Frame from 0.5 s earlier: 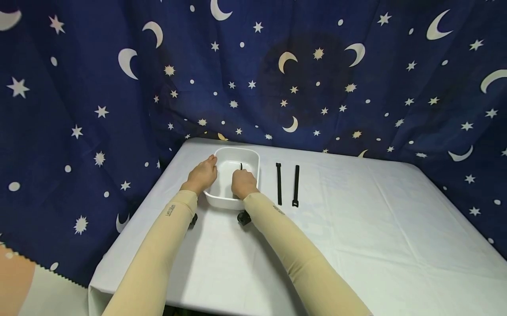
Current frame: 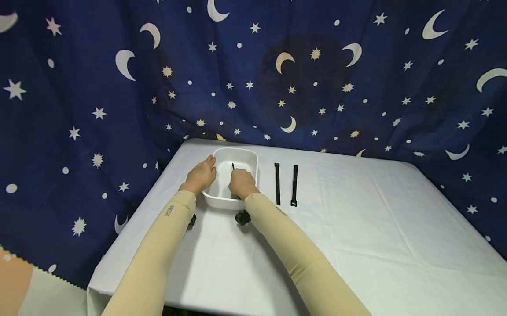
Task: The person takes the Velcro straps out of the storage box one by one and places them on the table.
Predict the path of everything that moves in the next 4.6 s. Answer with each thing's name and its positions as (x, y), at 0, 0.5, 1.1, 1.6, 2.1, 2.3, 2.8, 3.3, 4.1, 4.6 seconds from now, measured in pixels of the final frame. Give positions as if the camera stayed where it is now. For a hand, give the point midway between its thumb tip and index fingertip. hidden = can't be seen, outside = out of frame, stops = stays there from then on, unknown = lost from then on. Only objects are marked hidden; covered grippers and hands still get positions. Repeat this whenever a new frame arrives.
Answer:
black Velcro strap: (235, 179) (233, 178) (232, 178) (236, 175) (242, 173) (248, 170) (261, 171) (275, 171) (299, 178) (310, 182)
right hand: (242, 184) (241, 184) (244, 182) (245, 176) (251, 173) (257, 172) (270, 171) (283, 171) (309, 178) (318, 183)

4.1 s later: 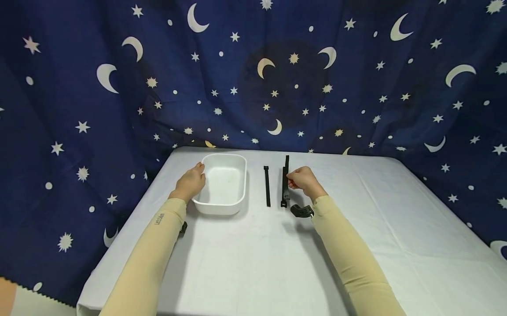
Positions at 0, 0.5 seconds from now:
black Velcro strap: (286, 178) (296, 181)

